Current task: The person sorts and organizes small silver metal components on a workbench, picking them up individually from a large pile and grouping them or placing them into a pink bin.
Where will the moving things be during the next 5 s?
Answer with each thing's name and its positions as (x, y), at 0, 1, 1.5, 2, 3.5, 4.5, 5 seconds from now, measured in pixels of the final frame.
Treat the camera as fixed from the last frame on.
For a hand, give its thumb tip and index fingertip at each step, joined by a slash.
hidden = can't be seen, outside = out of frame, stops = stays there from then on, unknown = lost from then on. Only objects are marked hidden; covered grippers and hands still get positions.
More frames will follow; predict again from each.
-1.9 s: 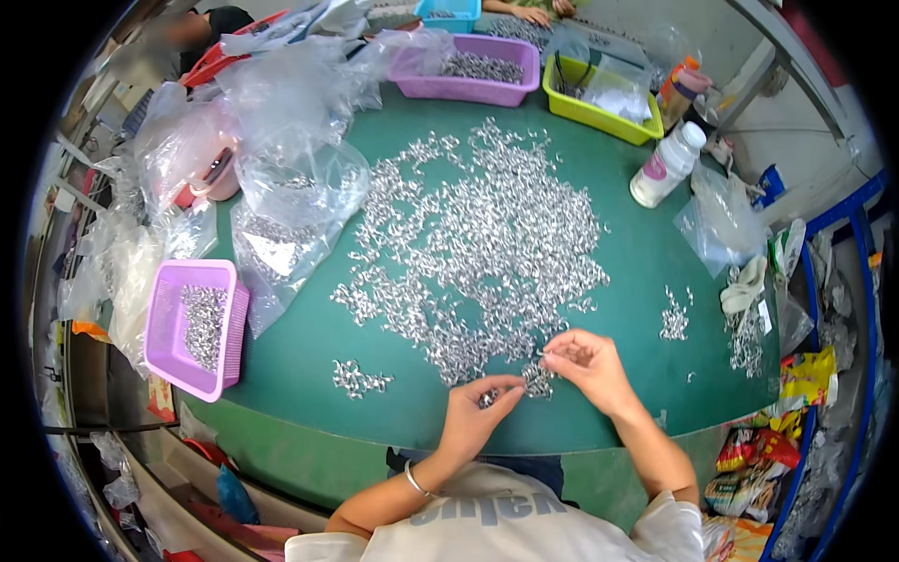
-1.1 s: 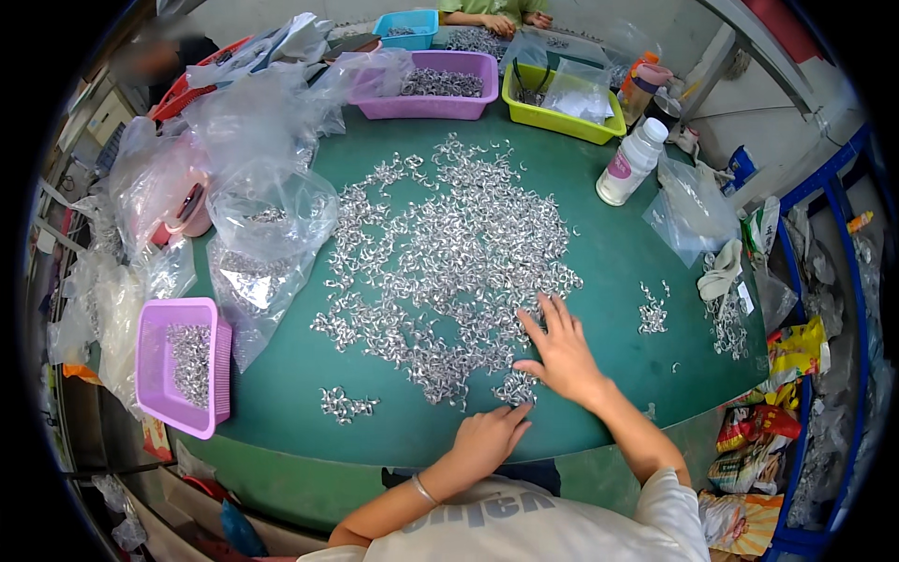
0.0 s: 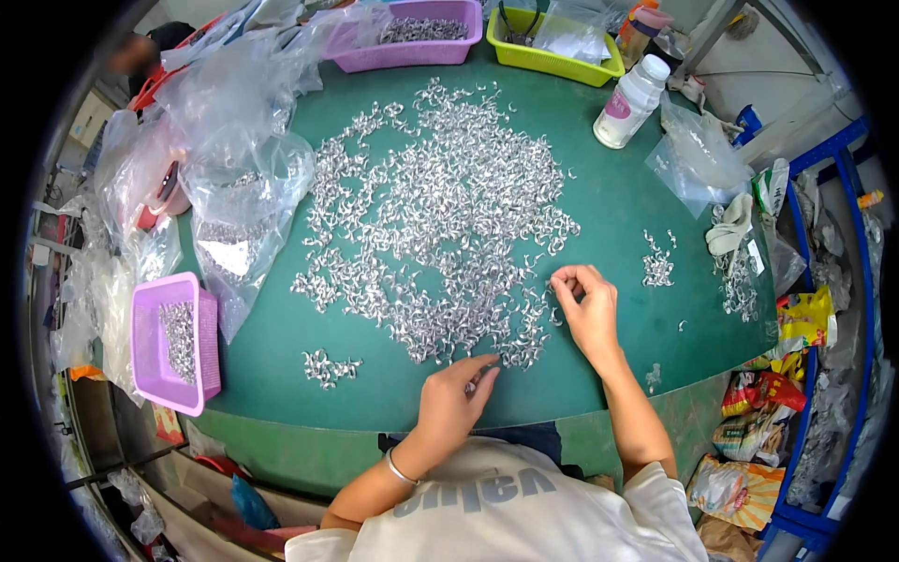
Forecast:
handful of silver metal parts: (471, 386) (469, 400) (474, 392) (483, 403) (479, 407) (488, 378) (483, 393)
small curved silver part: (549, 284) (519, 382) (522, 389) hidden hidden hidden hidden
small curved silver part: hidden hidden hidden (556, 287) (509, 392) hidden hidden
left hand: (494, 375)/(493, 358) (515, 392)/(511, 381) (505, 383)/(514, 392) (492, 378)/(511, 381) (497, 379)/(502, 394) (520, 374)/(524, 368) (523, 393)/(524, 383)
right hand: (557, 282)/(560, 277) (525, 391)/(521, 372) (524, 395)/(524, 381) (561, 291)/(561, 281) (557, 338)/(554, 326) (537, 365)/(542, 352) (535, 387)/(536, 379)

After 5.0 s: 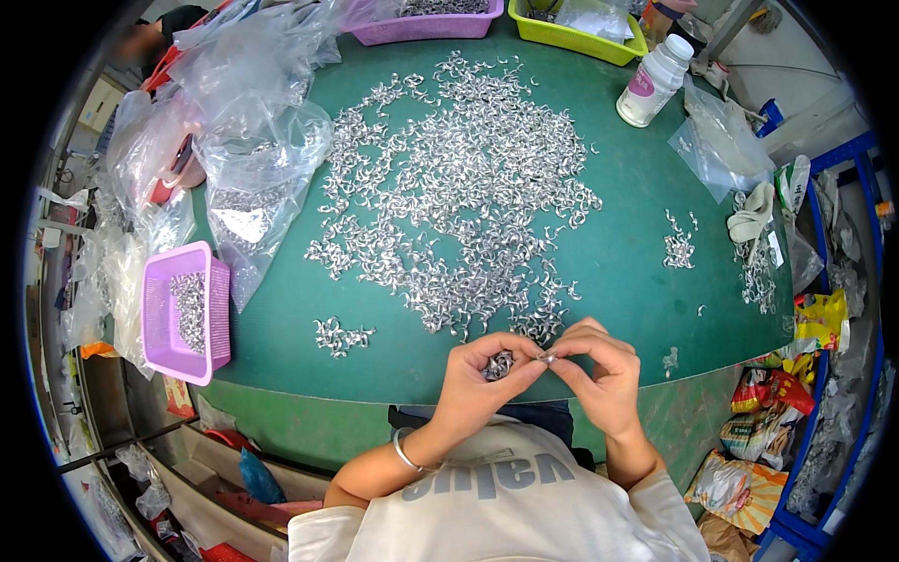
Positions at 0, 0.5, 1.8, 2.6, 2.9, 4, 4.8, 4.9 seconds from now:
small curved silver part: hidden hidden (559, 335) (550, 357) (561, 362) hidden hidden hidden
small curved silver part: hidden hidden hidden (578, 303) (578, 303) (576, 304) (543, 357) (547, 363)
left hand: (538, 367)/(540, 357) (538, 373)/(540, 369) (540, 353)/(543, 342) (540, 367)/(551, 353) (545, 379)/(544, 355) (520, 343)/(529, 369) (536, 359)/(538, 357) (539, 368)/(539, 361)
right hand: (550, 361)/(552, 352) (551, 366)/(557, 359) (566, 328)/(575, 286) (554, 361)/(559, 338) (562, 367)/(577, 335) (582, 309)/(581, 295) (546, 367)/(555, 349) (542, 372)/(551, 356)

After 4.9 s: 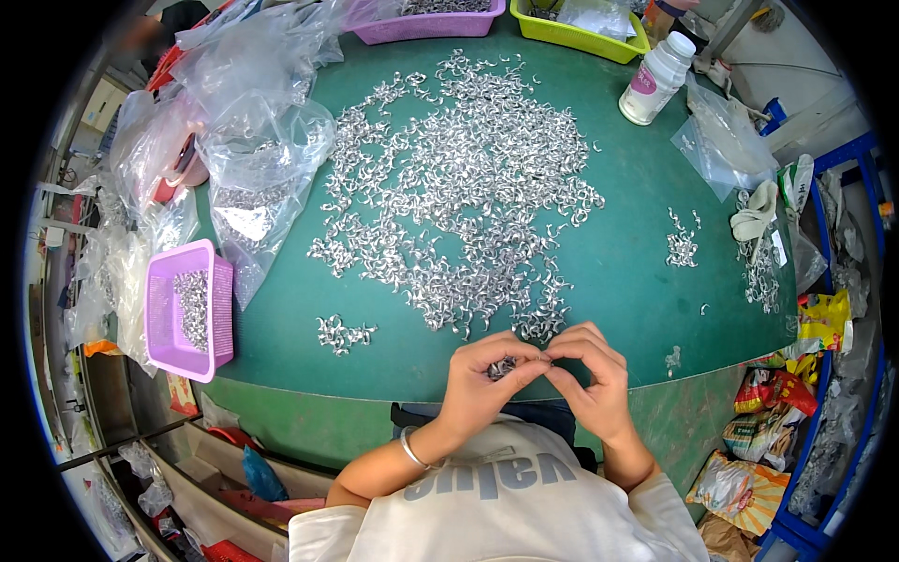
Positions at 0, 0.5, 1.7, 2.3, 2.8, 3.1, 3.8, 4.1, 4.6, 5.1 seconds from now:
handful of silver metal parts: (500, 368) (500, 378) (508, 357) (511, 360) (512, 384) (507, 384) (499, 356) (494, 353) (502, 367) (500, 382)
small curved silver part: hidden hidden (552, 353) (548, 363) (525, 360) hidden hidden hidden hidden hidden
small curved silver part: hidden hidden hidden hidden hidden (567, 282) (541, 340) (543, 338) (561, 363) (562, 373)
left hand: (540, 366)/(540, 359) (545, 380)/(538, 370) (541, 357)/(543, 345) (537, 357)/(543, 360) (527, 358)/(532, 368) (529, 339)/(538, 368) (539, 350)/(537, 335) (531, 346)/(533, 341) (546, 365)/(543, 356) (545, 379)/(545, 367)
right hand: (543, 370)/(551, 354) (553, 374)/(558, 364) (556, 356)/(558, 350) (556, 360)/(554, 361) (574, 300)/(572, 292) (570, 283)/(570, 270) (552, 337)/(547, 325) (546, 343)/(543, 330) (558, 360)/(558, 346) (556, 371)/(556, 355)

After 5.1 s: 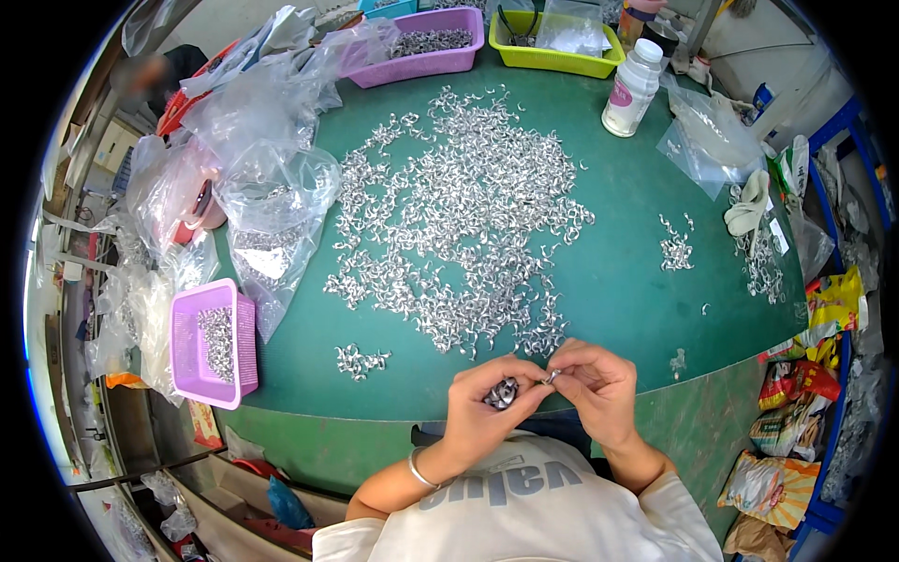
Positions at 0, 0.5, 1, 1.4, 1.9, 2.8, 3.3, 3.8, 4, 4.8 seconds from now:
handful of silver metal parts: (501, 393) (498, 403) (493, 389) (379, 370) (392, 374) (482, 379) (494, 367) (491, 377) stops
small curved silver part: (549, 378) (552, 384) (541, 377) (392, 349) (382, 347) (370, 345) stops
small curved silver part: hidden hidden hidden hidden hidden (565, 313) (551, 319) (532, 361) (536, 371) (537, 375)
left hand: (544, 389)/(542, 376) (542, 395)/(541, 384) (531, 385)/(533, 370) (392, 359)/(387, 349) (401, 355)/(400, 347) (509, 369)/(510, 353) (525, 362)/(522, 343) (528, 372)/(525, 357) (528, 375)/(526, 367) (525, 376)/(527, 373)
right hand: (553, 380)/(551, 364) (550, 388)/(555, 369) (554, 369)/(556, 351) (551, 341)/(558, 302) (561, 296)/(559, 281) (565, 321)/(565, 309) (553, 323)/(556, 315) (539, 366)/(535, 354) (538, 376)/(536, 362) (540, 379)/(543, 371)

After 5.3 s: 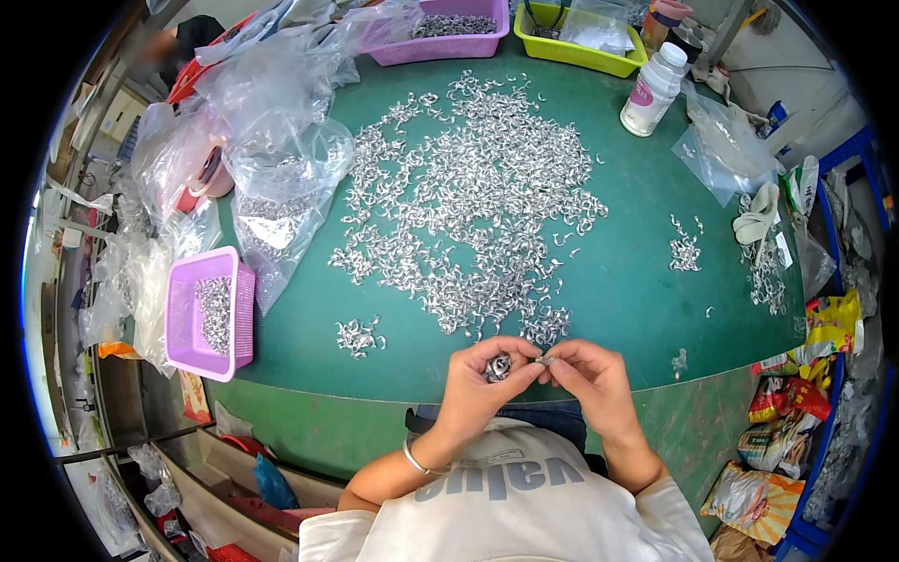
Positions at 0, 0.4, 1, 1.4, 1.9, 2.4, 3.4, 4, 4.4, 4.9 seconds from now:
handful of silver metal parts: (497, 368) (495, 383) (500, 369) (494, 355) (494, 359) (506, 362) (525, 388) (524, 389) (525, 385) (503, 368)
small curved silver part: (544, 361) (521, 359) hidden hidden hidden hidden hidden hidden hidden hidden
small curved silver part: hidden hidden hidden hidden hidden hidden hidden (582, 203) (585, 233) (556, 343)
left hand: (536, 365)/(537, 354) (513, 353)/(524, 364) (511, 332)/(526, 337) (520, 338)/(531, 341) (524, 343)/(533, 349) (536, 350)/(546, 357) (537, 360)/(547, 374) (537, 362)/(545, 373) (535, 357)/(549, 365) (544, 363)/(539, 343)
right hand: (551, 367)/(543, 359) (573, 322)/(572, 310) (566, 293)/(570, 285) (559, 293)/(561, 283) (563, 290)/(564, 282) (565, 264)/(563, 242) (562, 303)/(553, 270) (586, 208)/(584, 201) (585, 239)/(581, 231) (559, 341)/(554, 334)

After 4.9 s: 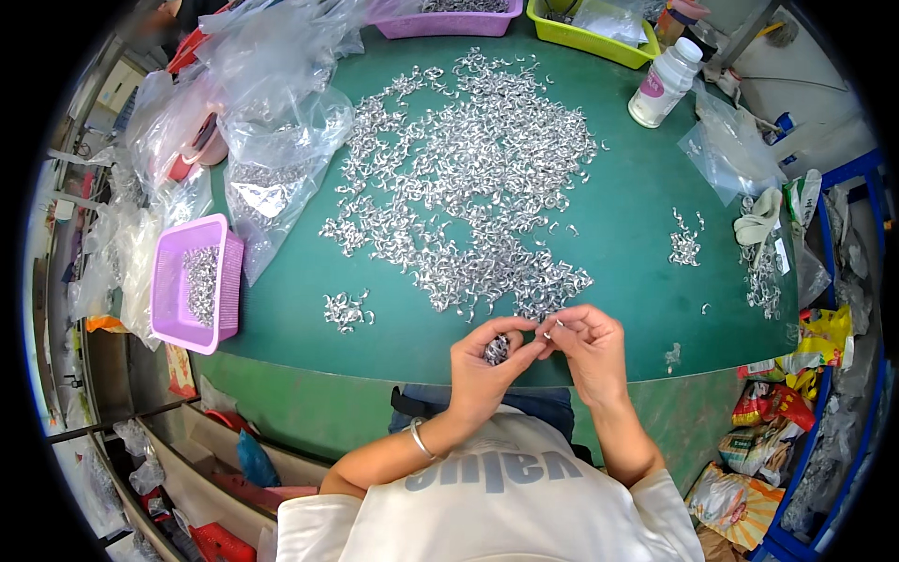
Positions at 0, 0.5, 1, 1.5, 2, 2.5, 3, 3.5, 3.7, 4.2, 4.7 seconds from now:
handful of silver metal parts: (496, 350) (497, 359) (492, 366) (503, 382) (499, 368) (501, 367) (505, 362) (507, 367) (505, 344) (501, 350) (501, 361)
small curved silver part: (552, 327) (544, 343) (549, 360) (539, 366) hidden hidden hidden hidden hidden hidden hidden
small curved silver part: hidden hidden hidden hidden hidden hidden (564, 284) (571, 309) (552, 336) (546, 344) (547, 352)
left hand: (538, 347)/(534, 326) (536, 352)/(537, 349) (533, 360)/(536, 356) (526, 361)/(535, 369) (506, 326)/(523, 357) (524, 337)/(541, 356) (511, 325)/(535, 342) (528, 335)/(542, 336) (539, 341)/(545, 330) (540, 349)/(539, 338) (543, 361)/(539, 351)
right hand: (555, 326)/(551, 318) (552, 341)/(539, 341) (552, 365)/(550, 354) (559, 347)/(559, 346) (577, 284)/(579, 277) (575, 285)/(574, 277) (572, 287)/(573, 277) (577, 303)/(576, 289) (565, 330)/(564, 309) (554, 348)/(558, 326) (554, 355)/(557, 343)

